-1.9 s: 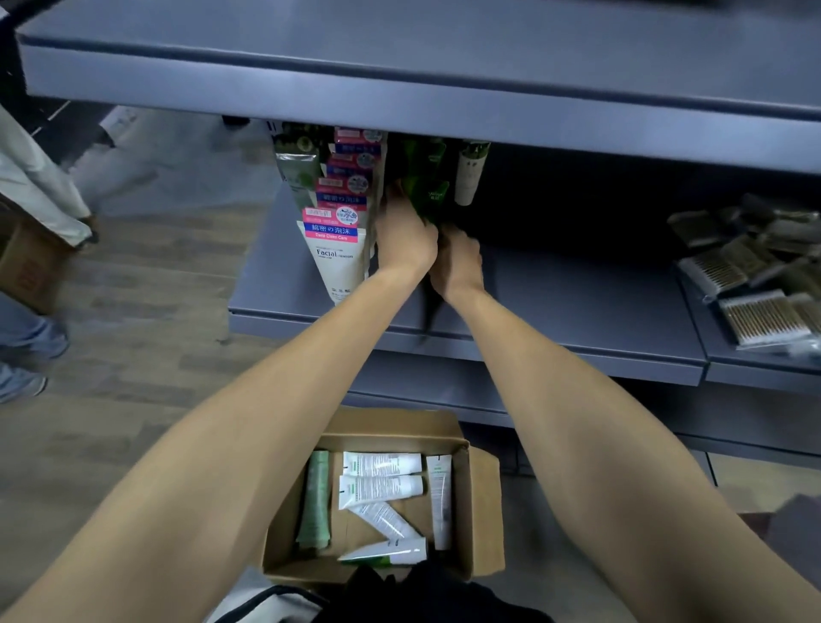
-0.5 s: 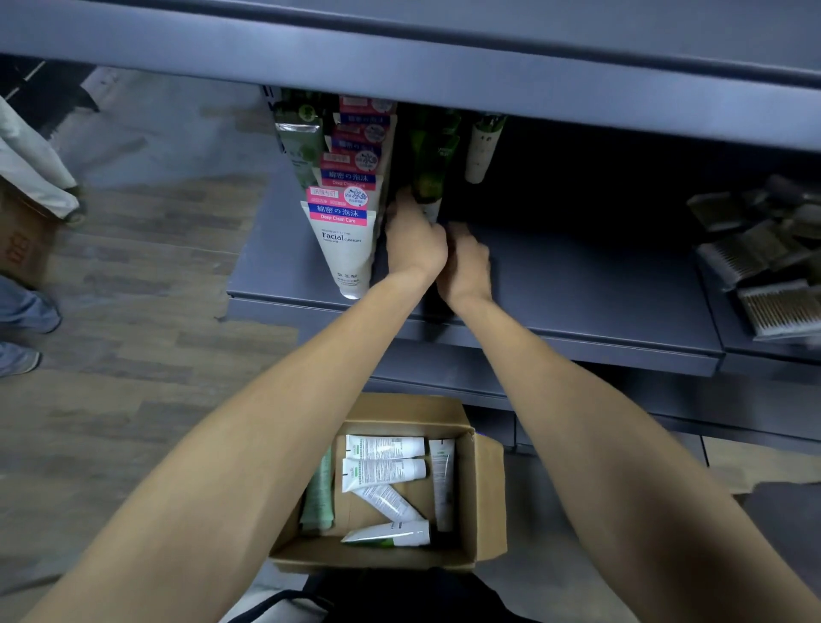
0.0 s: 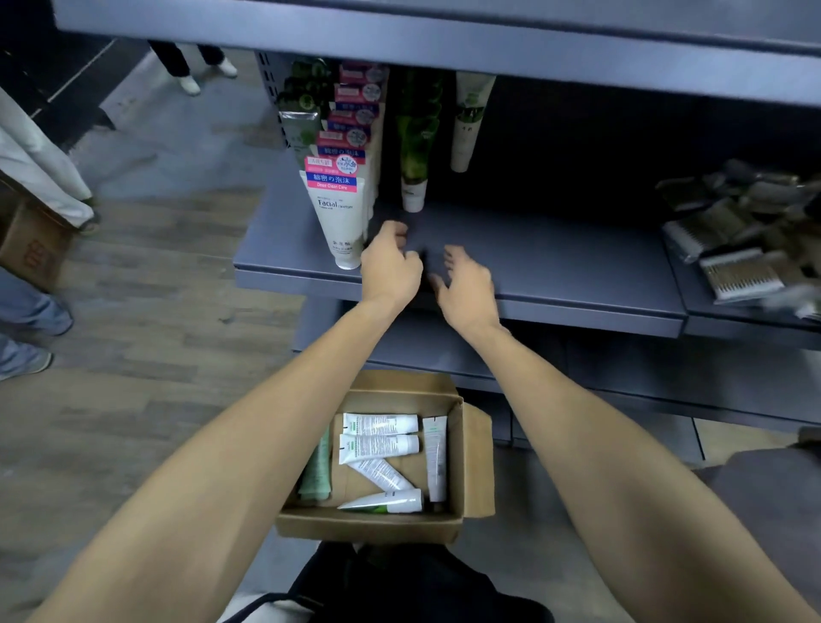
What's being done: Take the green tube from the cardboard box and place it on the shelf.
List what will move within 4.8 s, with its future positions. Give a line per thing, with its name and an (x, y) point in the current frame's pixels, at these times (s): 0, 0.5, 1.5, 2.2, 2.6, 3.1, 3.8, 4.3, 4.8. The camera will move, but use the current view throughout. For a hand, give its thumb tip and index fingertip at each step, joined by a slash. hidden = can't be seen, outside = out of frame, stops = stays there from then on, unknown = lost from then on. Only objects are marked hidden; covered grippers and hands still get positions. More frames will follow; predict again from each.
green tube with white cap: (384, 502) (384, 502) (384, 502) (368, 486) (369, 486) (372, 466) (367, 387) (416, 306) (427, 233)
left hand: (404, 255)/(404, 229) (364, 352)/(379, 340) (326, 461)/(333, 456) (330, 463)/(336, 457) (327, 462)/(333, 456) (336, 474)/(327, 444) (352, 396)/(340, 386) (399, 311)/(393, 294) (427, 228)/(412, 223)
right hand: (435, 278)/(445, 250) (411, 385)/(424, 360) (401, 509)/(400, 478) (398, 488)/(380, 488) (405, 482)/(397, 464) (391, 492)/(394, 467) (351, 426)/(367, 410) (395, 345)/(413, 326) (418, 262)/(437, 259)

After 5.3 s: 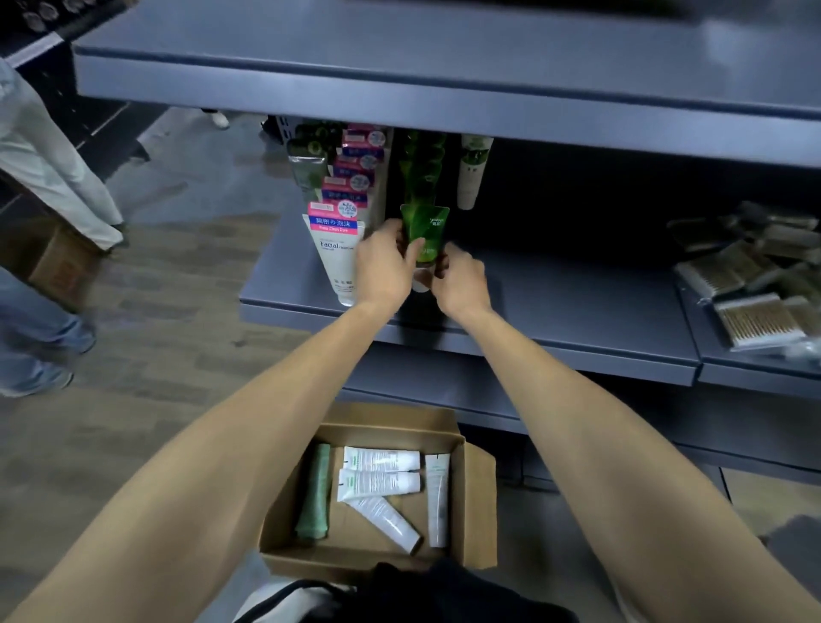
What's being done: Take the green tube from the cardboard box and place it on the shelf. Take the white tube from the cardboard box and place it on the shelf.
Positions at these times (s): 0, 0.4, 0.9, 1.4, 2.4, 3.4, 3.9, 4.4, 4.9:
green tube with white cap: (423, 241) (419, 226) (421, 217) stops
white tube with green label: (378, 484) (378, 484) (378, 484) (378, 484) (378, 484) (378, 484) (370, 485) (376, 475) (355, 462)
left hand: (419, 239)/(410, 238) (413, 229)/(405, 223) (409, 214)/(401, 211) (409, 219)/(403, 213) (384, 320)/(382, 304) (326, 482)/(328, 475) (335, 484)/(337, 479) (335, 485)/(337, 483) (341, 460)/(342, 447)
right hand: (424, 273)/(432, 267) (435, 241)/(429, 255) (422, 233)/(425, 243) (433, 240)/(426, 246) (412, 363)/(430, 339) (387, 513)/(387, 488) (398, 506)/(394, 485) (391, 484)/(389, 467) (365, 488)/(365, 468)

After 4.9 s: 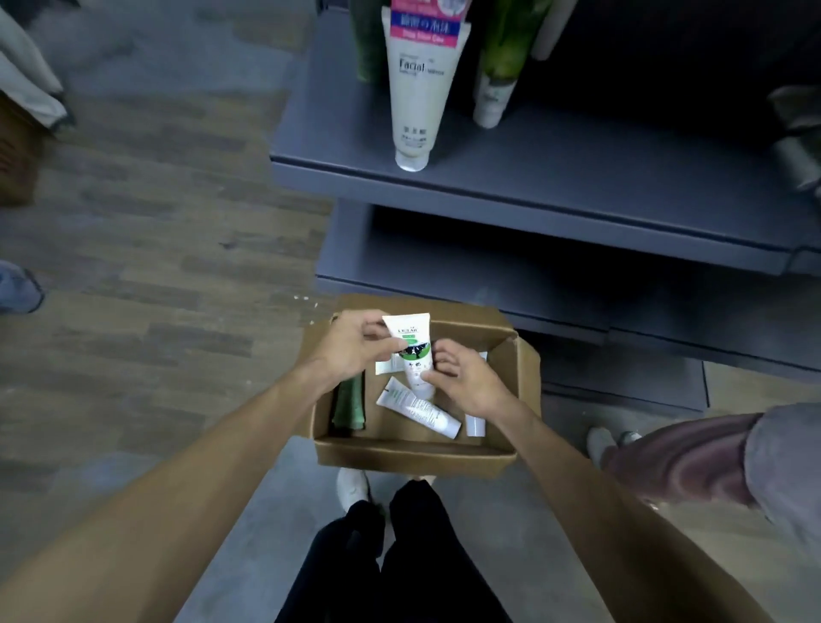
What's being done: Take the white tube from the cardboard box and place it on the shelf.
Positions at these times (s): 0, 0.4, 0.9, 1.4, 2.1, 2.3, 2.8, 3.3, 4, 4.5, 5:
white tube with green label: (413, 351) (435, 293) (455, 203) (581, 149) (598, 97) (598, 75) (589, 1) outside (570, 9) stops
left hand: (403, 348)/(404, 334) (425, 282)/(425, 273) (446, 183)/(447, 166) (590, 129)/(587, 114) (611, 77)/(600, 71) (605, 57)/(588, 70) outside outside (583, 20)/outside (557, 99)/(576, 62) (492, 199)/(503, 161)
right hand: (423, 377)/(421, 358) (428, 332)/(443, 308) (439, 245)/(463, 224) (557, 191)/(577, 174) (569, 144)/(589, 139) (571, 124)/(588, 120) (581, 57)/(579, 66) (569, 36)/(569, 34) (567, 40)/(569, 36) (559, 102)/(572, 106) (510, 206)/(541, 184)

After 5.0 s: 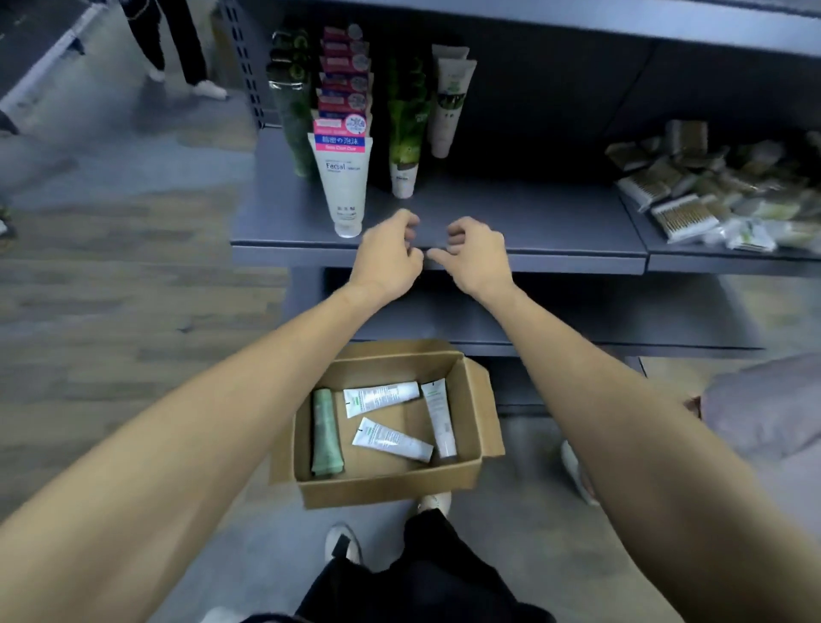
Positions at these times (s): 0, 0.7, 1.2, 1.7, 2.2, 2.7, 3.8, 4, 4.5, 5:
white tube with green label: (393, 442) (393, 442) (393, 442) (381, 430) (381, 419) (379, 406) (401, 289) (429, 242) (478, 195) (471, 156)
left hand: (412, 249)/(415, 221) (365, 407)/(367, 388) (348, 437)/(348, 423) (346, 432)/(345, 416) (347, 436)/(347, 419) (350, 423)/(342, 408) (397, 280)/(396, 266) (427, 229)/(420, 212) (477, 173)/(473, 167) (462, 140)/(466, 144)
right hand: (428, 252)/(449, 233) (421, 420)/(425, 406) (427, 444)/(414, 442) (406, 443)/(403, 417) (408, 431)/(400, 411) (395, 427)/(396, 409) (399, 311)/(410, 292) (424, 269)/(435, 251) (470, 224)/(483, 209) (463, 184)/(472, 177)

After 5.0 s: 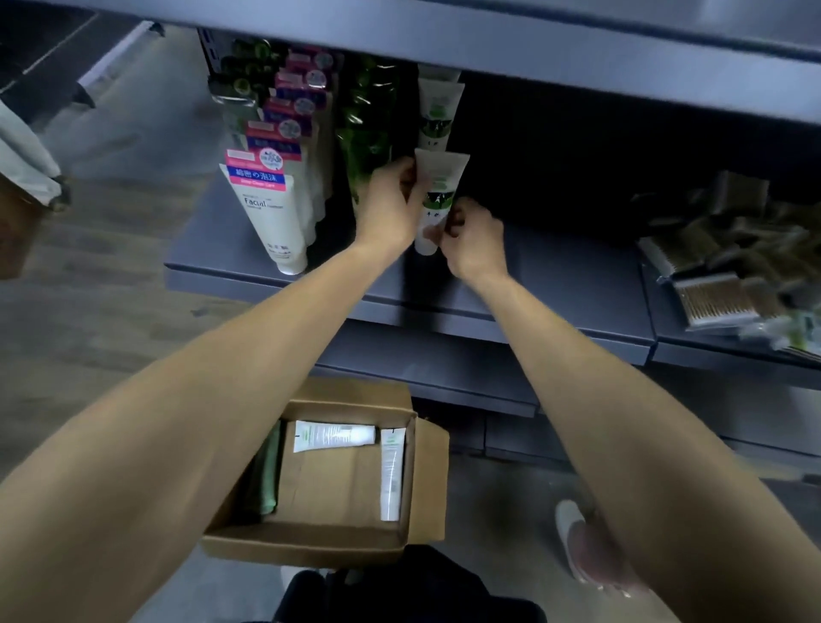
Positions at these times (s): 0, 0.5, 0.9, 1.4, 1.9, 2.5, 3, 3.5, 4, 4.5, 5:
white tube with green label: (437, 198) (435, 146) (435, 134) stops
white tube with green label: (333, 435) (333, 435) (333, 435) (333, 435) (333, 435) (333, 435) (333, 435) (333, 435) (333, 435) (325, 433) (315, 447)
left hand: (420, 181)/(425, 187) (432, 149)/(420, 128) (434, 146)/(412, 112) (431, 144)/(412, 105) (426, 164)/(421, 143) (347, 232)/(354, 208) (280, 328)/(288, 311) (275, 425)/(281, 418) (270, 457)/(277, 446) (274, 463)/(281, 449) (271, 462)/(271, 428)
right hand: (427, 229)/(441, 221) (434, 180)/(447, 172) (442, 168)/(448, 162) (441, 165)/(448, 160) (430, 212)/(453, 198) (378, 289)/(403, 270) (327, 385)/(353, 368) (333, 476)/(340, 451) (344, 458)/(337, 432) (357, 453)/(342, 429) (317, 461)/(319, 447)

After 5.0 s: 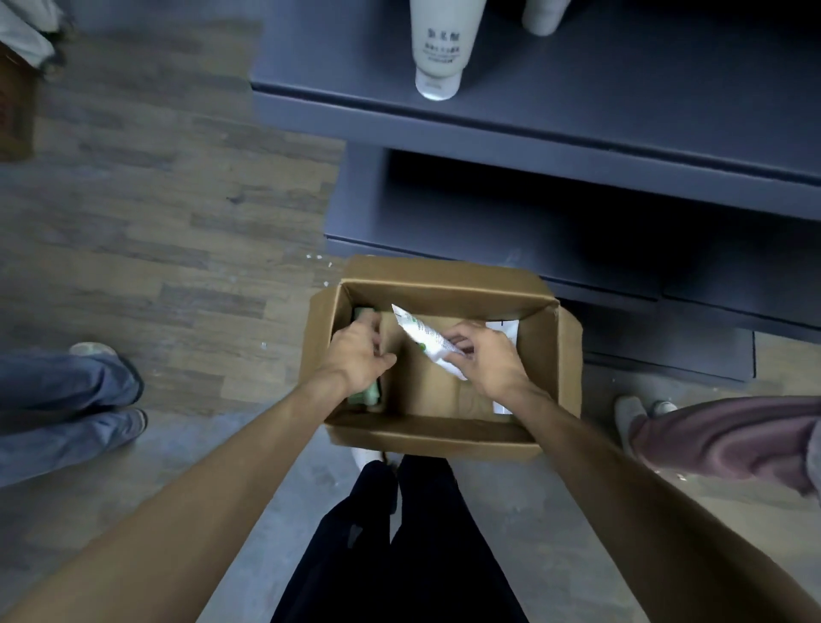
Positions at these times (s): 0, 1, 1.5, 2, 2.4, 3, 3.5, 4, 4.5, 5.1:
white tube with green label: (430, 340) (496, 271) (678, 90) (710, 21) outside outside outside outside stops
left hand: (395, 355)/(385, 318) (494, 270)/(491, 219) (702, 56)/(699, 15) outside outside outside outside outside outside (458, 234)/(465, 201)
right hand: (440, 355)/(438, 340) (472, 307)/(497, 285) (631, 156)/(682, 117) (663, 95)/(699, 78) (667, 38)/(696, 32) outside outside outside (628, 66)/(666, 31) (473, 286)/(500, 265)

